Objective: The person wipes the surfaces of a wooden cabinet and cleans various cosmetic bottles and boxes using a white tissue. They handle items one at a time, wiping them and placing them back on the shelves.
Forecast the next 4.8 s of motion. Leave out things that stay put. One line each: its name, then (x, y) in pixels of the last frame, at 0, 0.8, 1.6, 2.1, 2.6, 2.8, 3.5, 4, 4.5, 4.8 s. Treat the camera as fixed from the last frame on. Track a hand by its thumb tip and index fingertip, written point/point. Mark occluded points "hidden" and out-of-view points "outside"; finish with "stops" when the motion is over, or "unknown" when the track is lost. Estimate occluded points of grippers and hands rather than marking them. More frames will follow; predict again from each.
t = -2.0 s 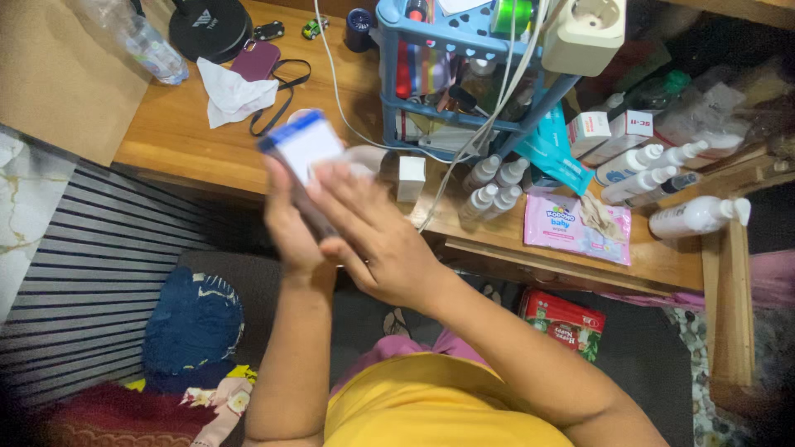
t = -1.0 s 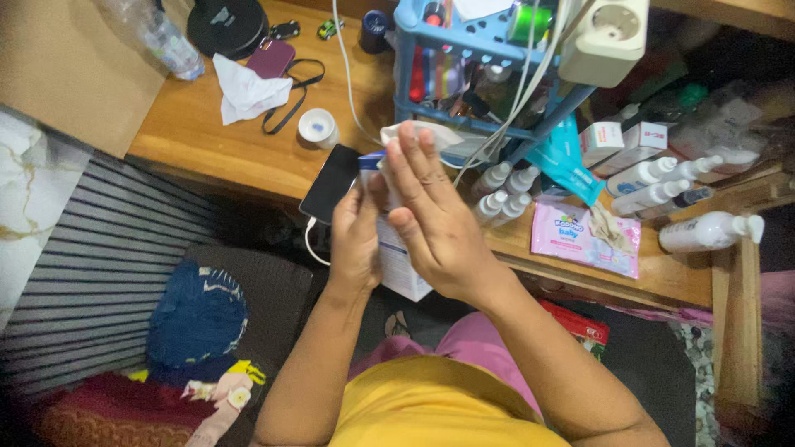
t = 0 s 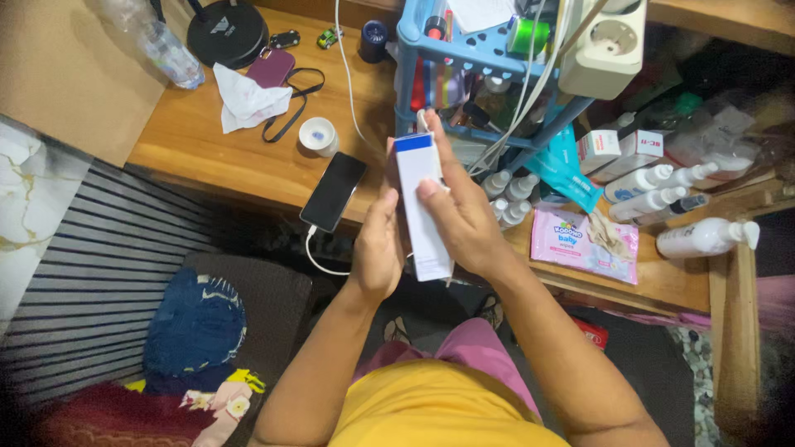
white tissue: (425, 122) (589, 187) outside outside outside outside outside outside hidden hidden
white and blue Softderm box: (424, 205) (544, 180) (667, 223) (755, 202) outside outside hidden hidden hidden hidden
left hand: (386, 191)/(396, 152) (531, 195)/(528, 172) (633, 224)/(644, 212) outside outside outside outside outside outside outside
right hand: (427, 185)/(435, 120) (556, 241)/(565, 199) outside outside outside outside outside outside outside outside

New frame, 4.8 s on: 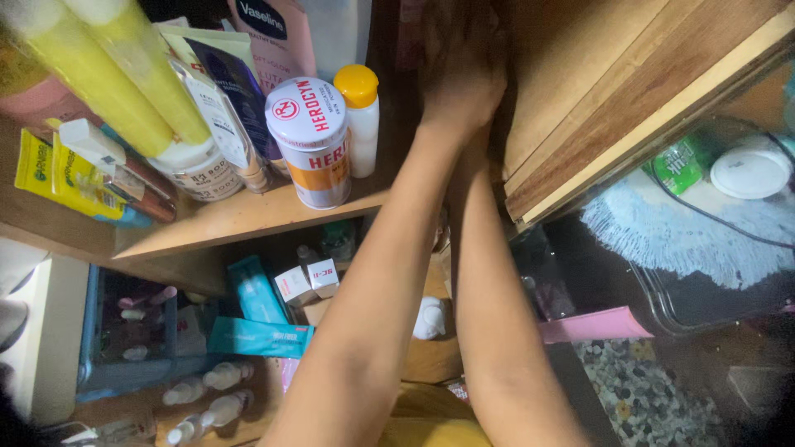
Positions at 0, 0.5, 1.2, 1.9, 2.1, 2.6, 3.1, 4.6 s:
left hand: (493, 41)/(483, 3) (481, 16)/outside (446, 39)/(434, 12) (424, 63)/(417, 41) (420, 64)/(414, 43) (422, 71)/(420, 49) (471, 123)/(473, 98) (329, 341)/(328, 320)
right hand: (454, 101)/(472, 61) (451, 82)/(470, 52) (443, 76)/(463, 60) (434, 70)/(447, 71) (432, 72)/(444, 73) (435, 68)/(445, 77) (452, 80)/(461, 97) (361, 339)/(347, 301)

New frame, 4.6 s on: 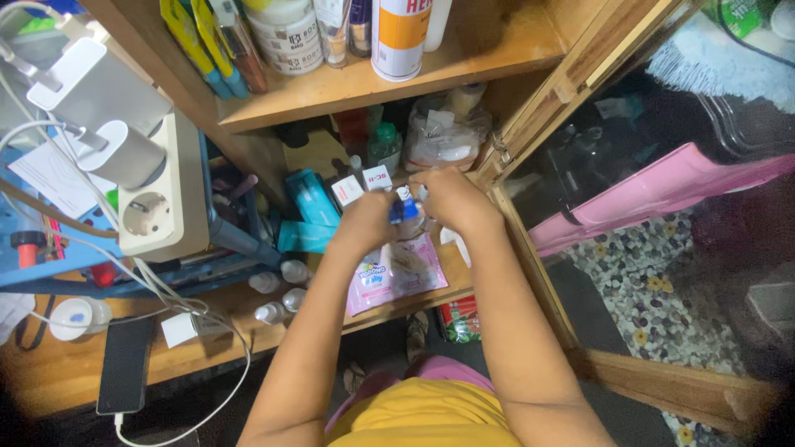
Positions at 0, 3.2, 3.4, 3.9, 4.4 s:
white tissue: (455, 242) hidden (539, 78) (351, 225) (212, 335)
tall plain white box: (189, 327) (189, 327) (189, 327) (199, 321) (209, 315)
left hand: (395, 225)/(393, 207) (522, 27)/outside (509, 81)/(523, 18) (215, 321)/(216, 288) (214, 329)/(185, 302)

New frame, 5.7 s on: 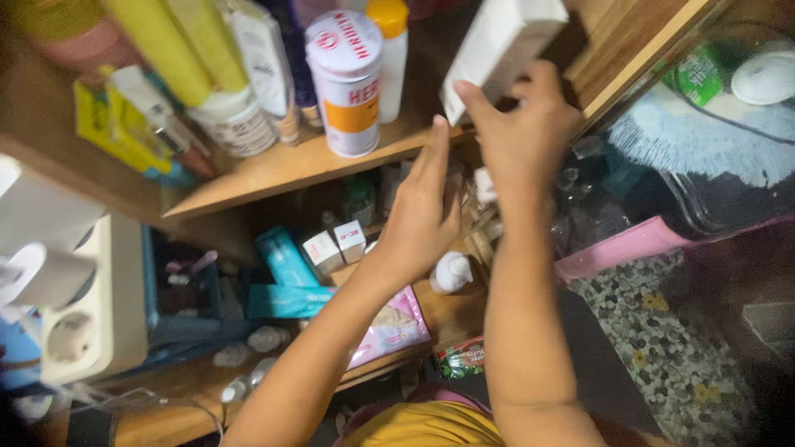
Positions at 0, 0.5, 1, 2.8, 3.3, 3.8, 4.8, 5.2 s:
white tissue: (486, 186) (493, 74) hidden hidden hidden (469, 181) (375, 242) (316, 266)
tall plain white box: (499, 52) (473, 27) (458, 16) hidden hidden hidden hidden hidden
left hand: (455, 187)/(437, 118) (460, 114)/(443, 62) (474, 36)/(459, 24) (456, 166)/(460, 144) (435, 180)/(437, 164) (396, 228)/(397, 211) (334, 271)/(317, 244) (335, 281)/(306, 256)
right hand: (463, 90)/(511, 77) (463, 50)/(500, 27) (479, 47)/(475, 32) unknown

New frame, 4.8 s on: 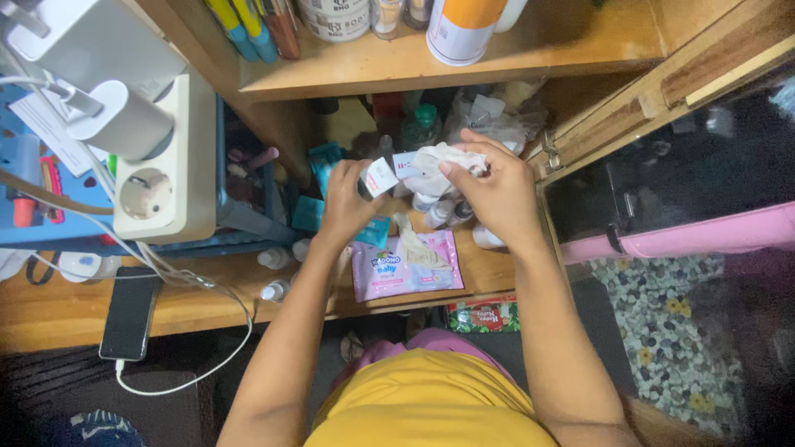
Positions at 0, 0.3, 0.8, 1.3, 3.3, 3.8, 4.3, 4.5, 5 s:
white tissue: (441, 168) (383, 177) (464, 158) (511, 196) hidden hidden hidden (656, 47) (462, 162)
white box with red and orange print: (379, 178) (386, 184) (403, 201) (494, 118) hidden hidden hidden hidden hidden
left hand: (382, 195)/(370, 163) (396, 199)/(375, 165) (392, 198)/(360, 130) (496, 162)/(461, 72) outside outside outside (579, 131)/(593, 75) (396, 192)/(389, 150)
right hand: (450, 172)/(458, 145) (376, 198)/(369, 157) (498, 139)/(485, 95) (480, 218)/(522, 163) unknown

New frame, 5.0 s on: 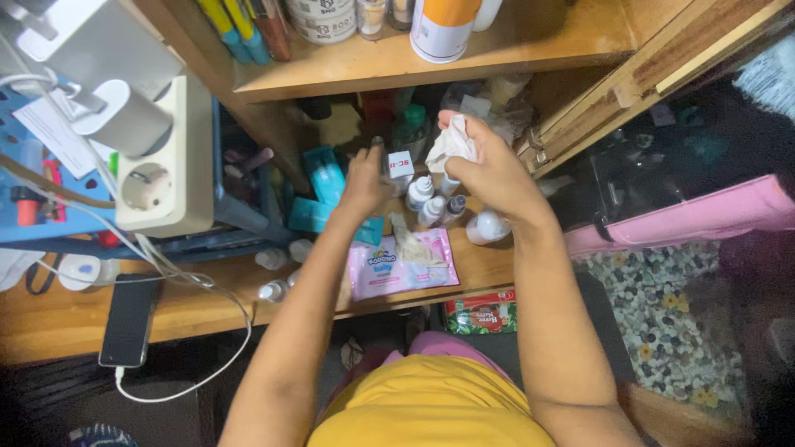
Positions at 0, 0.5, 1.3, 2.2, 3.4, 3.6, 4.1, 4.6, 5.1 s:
white tissue: (451, 145) (432, 158) (443, 126) (640, 9) outside outside outside (623, 11) hidden
white BC-II box: (399, 169) (395, 172) (394, 177) outside outside outside outside outside outside
left hand: (390, 184)/(381, 142) (387, 190)/(377, 162) (392, 182)/(375, 139) (573, 69)/outside (565, 25)/outside (565, 1)/outside (558, 14)/outside (530, 105)/(548, 79) (513, 225)/(508, 201)
right hand: (448, 159)/(442, 116) (428, 169)/(428, 152) (450, 137)/(448, 121) outside outside outside outside (582, 4)/outside (492, 203)/(497, 190)

